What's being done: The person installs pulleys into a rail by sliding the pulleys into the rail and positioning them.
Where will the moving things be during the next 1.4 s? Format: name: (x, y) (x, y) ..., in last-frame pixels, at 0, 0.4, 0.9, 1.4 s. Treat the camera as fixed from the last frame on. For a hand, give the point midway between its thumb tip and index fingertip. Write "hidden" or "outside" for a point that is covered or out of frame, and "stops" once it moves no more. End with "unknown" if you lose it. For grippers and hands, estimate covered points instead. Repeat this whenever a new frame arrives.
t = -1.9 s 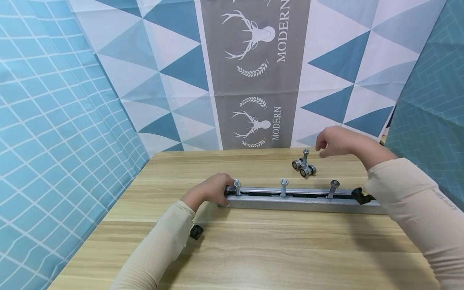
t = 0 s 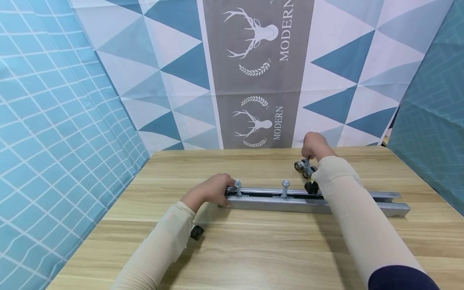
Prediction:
four-wheeled metal pulley: (305, 167) (308, 164) (318, 158) (330, 156)
right hand: (306, 154) (309, 150) (319, 142) (330, 140)

